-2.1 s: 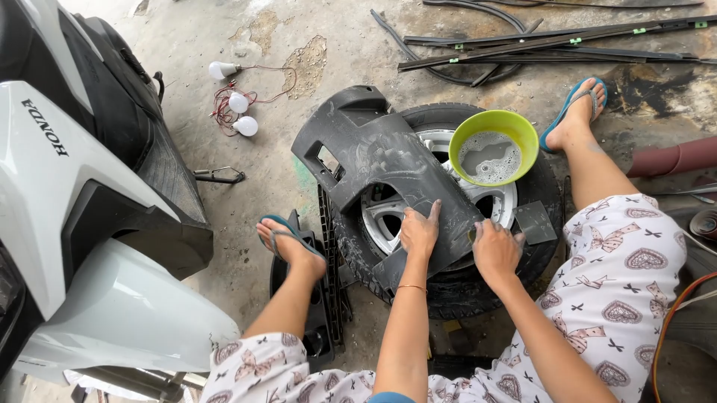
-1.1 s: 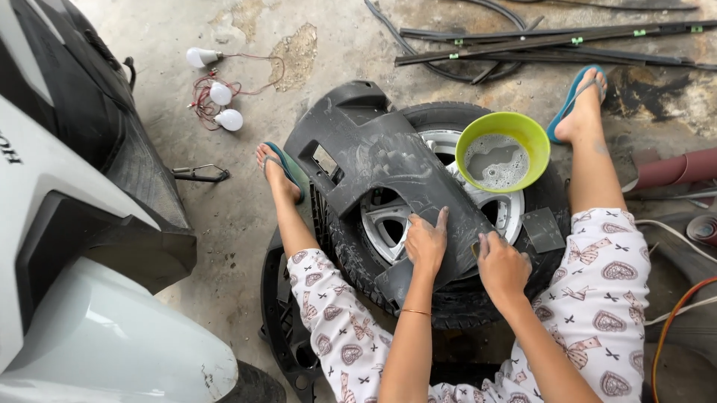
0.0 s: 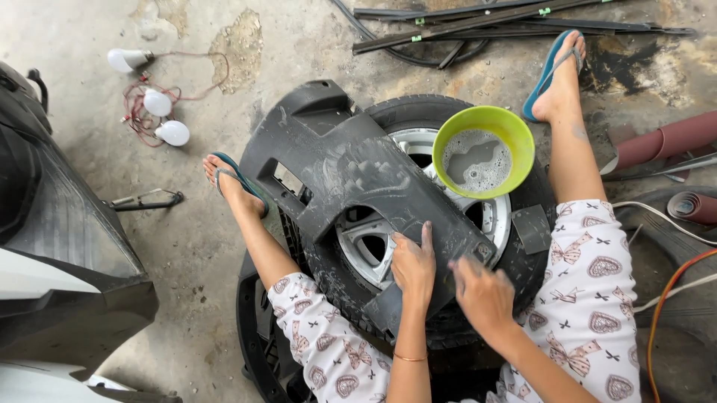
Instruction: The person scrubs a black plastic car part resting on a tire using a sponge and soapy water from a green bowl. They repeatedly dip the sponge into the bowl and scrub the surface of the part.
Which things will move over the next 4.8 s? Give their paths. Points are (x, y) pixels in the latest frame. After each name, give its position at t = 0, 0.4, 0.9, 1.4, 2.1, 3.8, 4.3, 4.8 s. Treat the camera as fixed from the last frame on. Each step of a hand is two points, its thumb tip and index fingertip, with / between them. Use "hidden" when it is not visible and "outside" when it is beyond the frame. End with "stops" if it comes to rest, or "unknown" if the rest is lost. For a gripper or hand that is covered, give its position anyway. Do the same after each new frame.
gray sanding sponge pad: (458, 270) (467, 162) (474, 228) (472, 251) (477, 239) (464, 259) (473, 250) (478, 243)
right hand: (454, 273)/(461, 279) (469, 155)/(479, 159) (475, 223)/(478, 232) (471, 244)/(483, 258) (478, 239)/(484, 251) (475, 251)/(478, 264) (477, 241)/(483, 256) (479, 240)/(481, 255)

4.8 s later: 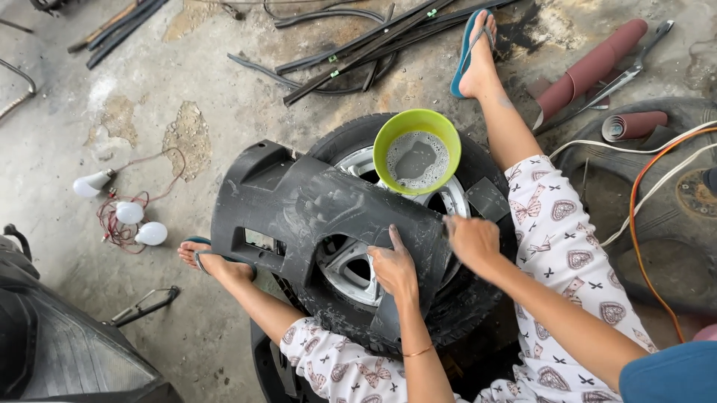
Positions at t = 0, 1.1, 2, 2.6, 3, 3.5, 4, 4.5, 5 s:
black plastic car panel: (332, 213) (332, 215) (329, 215) (327, 214) (322, 218) (318, 219) (335, 226) stops
gray sanding sponge pad: (447, 228) (413, 235) (413, 246) (360, 226) (436, 267) (428, 304) (393, 265) (389, 263) (360, 235)
left hand: (396, 228)/(382, 251) (377, 241)/(387, 246) (387, 273)/(401, 281) (392, 272)/(401, 283) (377, 249)/(371, 256) (373, 253)/(354, 261) (364, 276)/(371, 279) stops
right hand: (446, 226)/(454, 238) (397, 240)/(408, 244) (395, 251)/(411, 255) (342, 220)/(354, 222) (418, 255)/(427, 255) (413, 291)/(407, 262) (380, 272)/(389, 275) (375, 257)/(383, 251) (348, 222)/(354, 190)

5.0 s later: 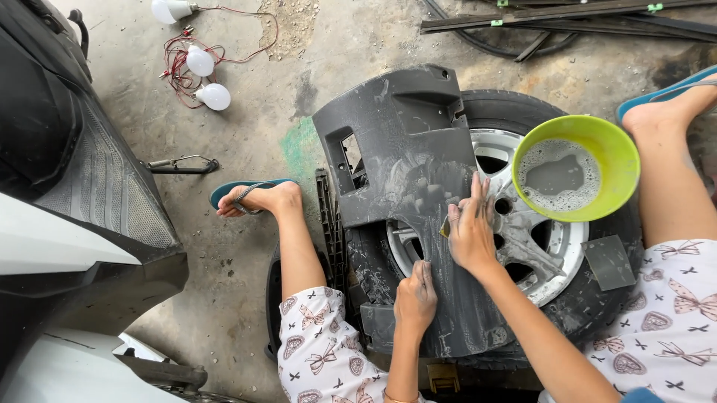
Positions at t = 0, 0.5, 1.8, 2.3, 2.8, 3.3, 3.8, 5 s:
black plastic car panel: (421, 201) (418, 204) (446, 182) (448, 183) (448, 184) (445, 184) stops
gray sanding sponge pad: (453, 225) (439, 233) (503, 282) (491, 251) (485, 246) (484, 241) (485, 279) (495, 270)
left hand: (426, 267)/(429, 273) (411, 267)/(407, 299) (453, 210)/(417, 205) (459, 219)/(430, 217) (457, 219)/(429, 218) (454, 221)/(434, 225) (446, 221)/(428, 219) (446, 218)/(430, 225)
right hand: (453, 207)/(480, 177) (425, 227)/(448, 193) (515, 270)/(513, 279) (485, 291)/(477, 272) (478, 265)/(486, 238) (485, 255)/(477, 230) (494, 304)/(486, 266) (503, 295)/(494, 257)

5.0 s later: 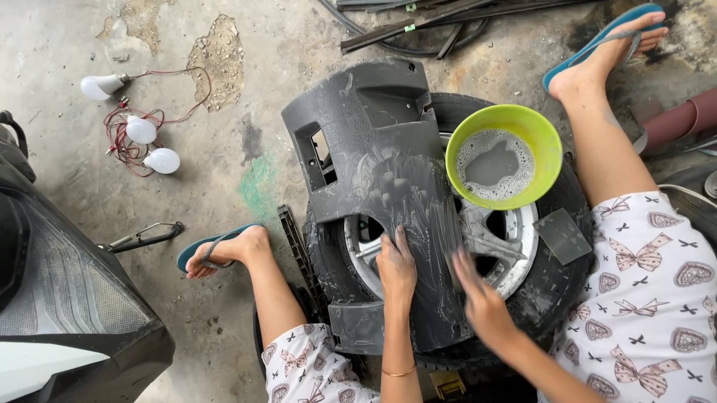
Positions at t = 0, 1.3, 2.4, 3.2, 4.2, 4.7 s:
gray sanding sponge pad: (460, 269) (435, 287) (390, 242) (434, 224) (458, 287) (456, 325)
left hand: (402, 230)/(392, 238) (376, 239)/(396, 269) (373, 291)/(394, 292) (413, 240)/(402, 251) (404, 235)/(399, 255) (404, 233)/(392, 238)
right hand: (474, 291)/(453, 258) (465, 305)/(430, 279) (399, 247)/(378, 233) (450, 246)/(429, 214) (478, 315)/(455, 280) (471, 333)/(446, 315)

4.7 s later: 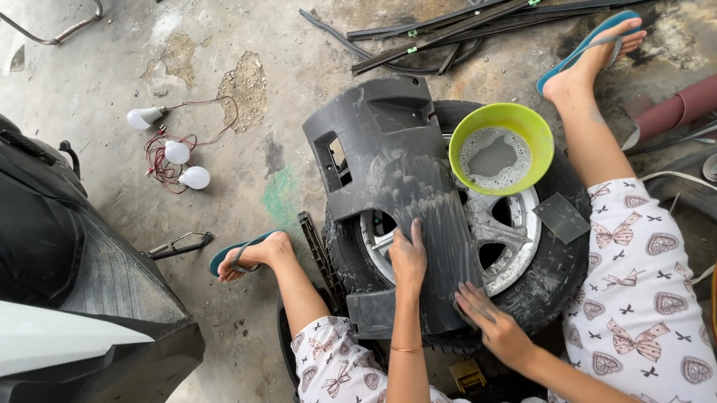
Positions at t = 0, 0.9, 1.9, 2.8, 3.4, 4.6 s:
gray sanding sponge pad: (469, 307) (417, 287) (462, 285) (497, 277) (501, 267) (434, 237)
left hand: (416, 224)/(406, 232) (393, 247)/(391, 274) (431, 254)/(436, 266) (465, 246)/(412, 252) (458, 239)/(416, 246) (422, 260)/(429, 255)
right hand: (485, 314)/(459, 295) (448, 280)/(409, 289) (476, 296)/(449, 279) (497, 281)/(483, 256) (500, 283)/(501, 259) (448, 245)/(421, 235)

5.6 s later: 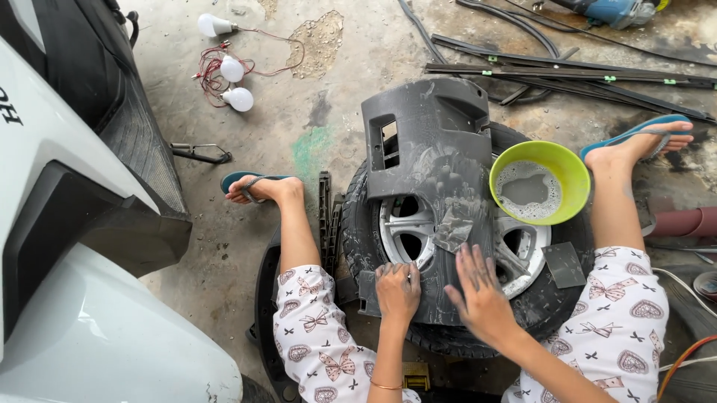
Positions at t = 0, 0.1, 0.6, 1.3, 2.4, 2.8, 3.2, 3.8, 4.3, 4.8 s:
gray sanding sponge pad: (454, 229) (454, 229) (515, 180) (528, 185) stops
left hand: (412, 264)/(411, 271) (412, 262)/(411, 276) (412, 261)/(411, 274) (412, 265)/(412, 276) (458, 257)/(455, 229) (435, 251)/(420, 236) (426, 250)/(420, 240) (351, 267)/(354, 268) (356, 267)/(355, 273) (321, 271)/(329, 268)
right hand: (448, 280)/(459, 244) (452, 265)/(467, 232) (488, 200)/(497, 183) (425, 292)/(436, 252) (472, 247)/(495, 226) (466, 246)/(490, 226) (467, 309)/(485, 281) (437, 350)/(429, 313) (392, 339)/(381, 290) (366, 322)/(355, 282)

